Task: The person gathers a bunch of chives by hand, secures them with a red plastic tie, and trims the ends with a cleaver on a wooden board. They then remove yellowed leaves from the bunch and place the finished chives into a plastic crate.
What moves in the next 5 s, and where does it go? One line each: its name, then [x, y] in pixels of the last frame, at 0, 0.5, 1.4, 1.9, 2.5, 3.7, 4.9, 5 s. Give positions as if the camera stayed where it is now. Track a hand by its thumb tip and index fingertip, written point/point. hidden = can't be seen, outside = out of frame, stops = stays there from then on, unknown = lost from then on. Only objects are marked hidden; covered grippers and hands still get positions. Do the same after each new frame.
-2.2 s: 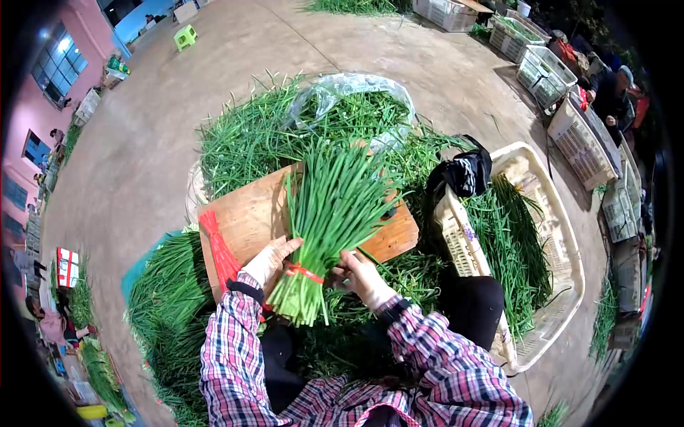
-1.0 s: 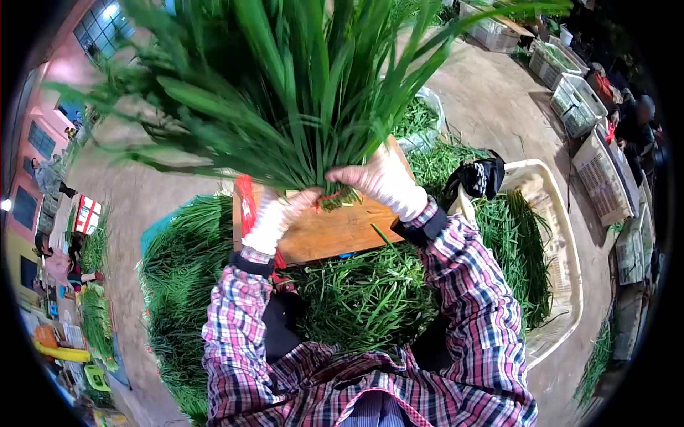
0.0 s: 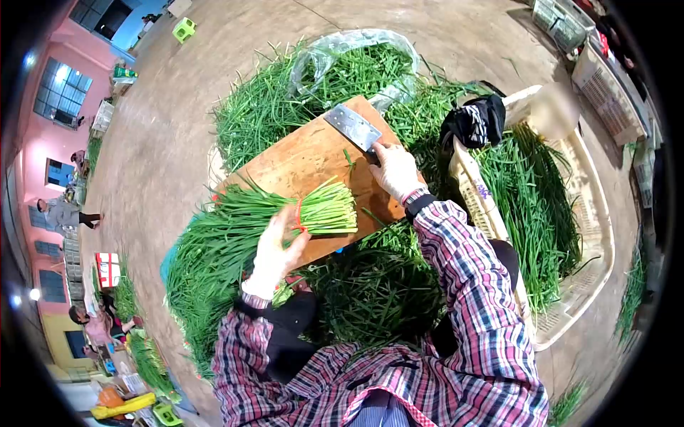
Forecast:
tied bunch of chives: [262, 222] [264, 224] [264, 218] [267, 216] [262, 218] [266, 221] [232, 225] [233, 221]
black-handled cleaver: [359, 133] [364, 128] [341, 224] [342, 214] [348, 221] [347, 213] [395, 170] [391, 172]
left hand: [310, 239]/[291, 207] [340, 236]/[335, 187] [332, 223]/[328, 197] [335, 225]/[328, 197] [335, 220]/[327, 194] [334, 223]/[327, 196] [300, 226]/[282, 182] [262, 238]/[230, 186]
right hand: [372, 164]/[375, 146] [376, 153]/[375, 142] [351, 270]/[353, 250] [346, 253]/[352, 237] [351, 258]/[354, 245] [353, 246]/[348, 244] [397, 206]/[410, 180] [389, 211]/[411, 176]

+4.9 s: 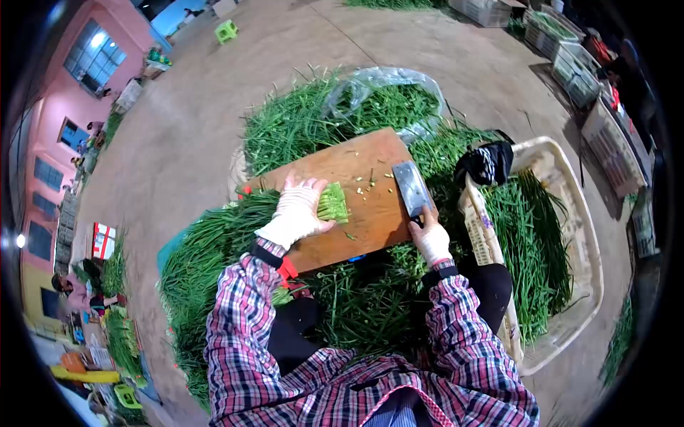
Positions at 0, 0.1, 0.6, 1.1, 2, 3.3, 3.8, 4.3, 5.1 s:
tied bunch of chives: [256, 219] [262, 214] [235, 210] [180, 278] [172, 332] hidden hidden hidden hidden
black-handled cleaver: [414, 194] [411, 194] [409, 196] [406, 198] [406, 198] [412, 191] [332, 225] [391, 180] [392, 188]
left hand: [331, 224]/[322, 184] [304, 222]/[287, 172] [141, 354]/[82, 272] [205, 332]/[194, 325] [199, 328]/[200, 332] [241, 268]/[248, 270] [338, 274]/[340, 273] [241, 241]/[241, 234] [268, 242]/[267, 231]
right hand: [413, 224]/[426, 204] [406, 226]/[428, 198] [290, 281]/[290, 245] [174, 352]/[158, 321] [233, 314]/[233, 307] [415, 224]/[423, 201] [352, 244]/[348, 242] [400, 205]/[397, 190] [296, 290]/[300, 289]

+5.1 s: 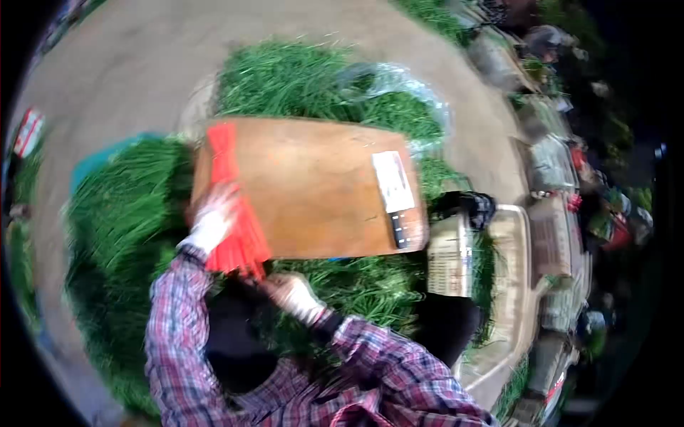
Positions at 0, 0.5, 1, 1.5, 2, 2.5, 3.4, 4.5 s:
single red plastic tie: [248, 273] [432, 244] [414, 312] [387, 277] [356, 236] [297, 190] [320, 175] [320, 175]
loose bunch of chives: hidden hidden hidden hidden hidden [460, 314] [452, 308] [505, 313]
left hand: [236, 210]/[238, 195] [266, 217]/[261, 182] [408, 295]/[412, 286] [322, 265]/[327, 268] [308, 226]/[301, 230] [280, 177]/[280, 194] [392, 233]/[374, 242] [495, 340]/[490, 340]
right hand: [267, 285]/[268, 283] [458, 319]/[452, 325] [473, 352]/[469, 357] [420, 324]/[411, 288] [389, 252]/[404, 221] [469, 347]/[472, 343] [439, 345]/[442, 344] [488, 350]/[488, 344]

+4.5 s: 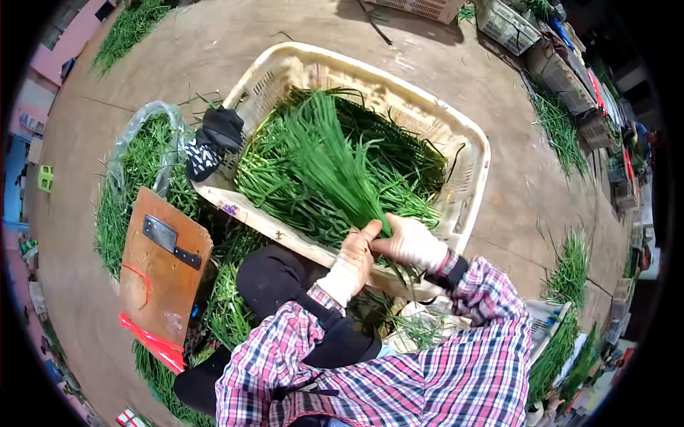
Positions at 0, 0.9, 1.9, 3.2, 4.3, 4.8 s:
loose bunch of chives: [344, 179] [212, 219] [148, 330] [98, 306] [143, 398] [149, 398]
left hand: [373, 222]/[377, 219] [212, 228]/[225, 195] [200, 371]/[188, 341] [106, 335]/[100, 299] outside/[134, 423] outside
right hand: [376, 246]/[380, 228] [389, 288]/[389, 289] [158, 388]/[148, 371] [110, 346]/[102, 332] [218, 333]/[219, 318] [165, 399]/[161, 373]

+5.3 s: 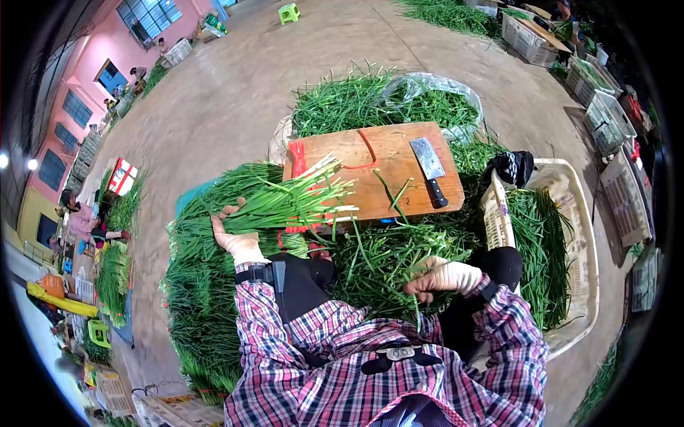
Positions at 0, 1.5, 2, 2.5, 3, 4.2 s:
loose bunch of chives: [273, 205] [293, 212] [300, 217] [279, 210] [279, 207] [294, 215]
left hand: [211, 217]/[224, 216] [238, 183]/[249, 186] [257, 181]/[265, 184] [221, 178]/[232, 182] [214, 189]/[225, 189] [224, 221]/[237, 207]
right hand: [410, 289]/[408, 293] [370, 222]/[376, 211] [357, 224]/[352, 220] [412, 248]/[411, 256] [373, 260]/[370, 237] [348, 236]/[338, 253]

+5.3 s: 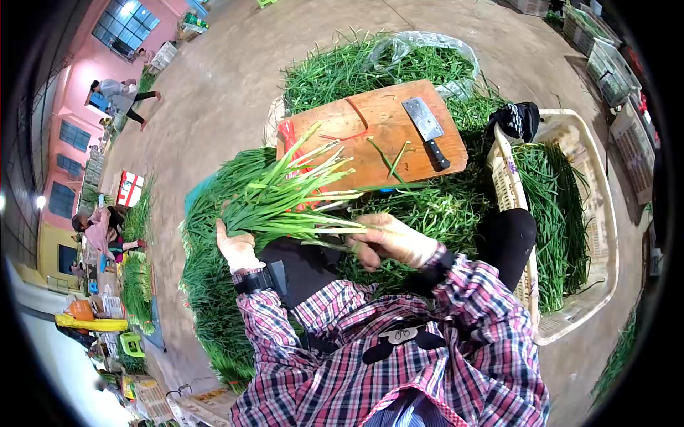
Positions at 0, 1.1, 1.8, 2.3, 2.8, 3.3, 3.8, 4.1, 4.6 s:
left hand: [219, 217]/[230, 203] [209, 214]/[226, 212] [214, 206]/[233, 207] [211, 210]/[229, 209] [218, 212]/[230, 198] [217, 214]/[227, 198] [210, 205]/[221, 196] [199, 204]/[212, 196] [204, 187]/[220, 184]
right hand: [358, 231]/[352, 245] [328, 230]/[316, 215] [388, 266]/[385, 270] [434, 263]/[434, 254] [332, 227]/[329, 221] [375, 236]/[373, 208] [351, 238]/[346, 242] [431, 263]/[431, 248] [347, 207]/[349, 195]

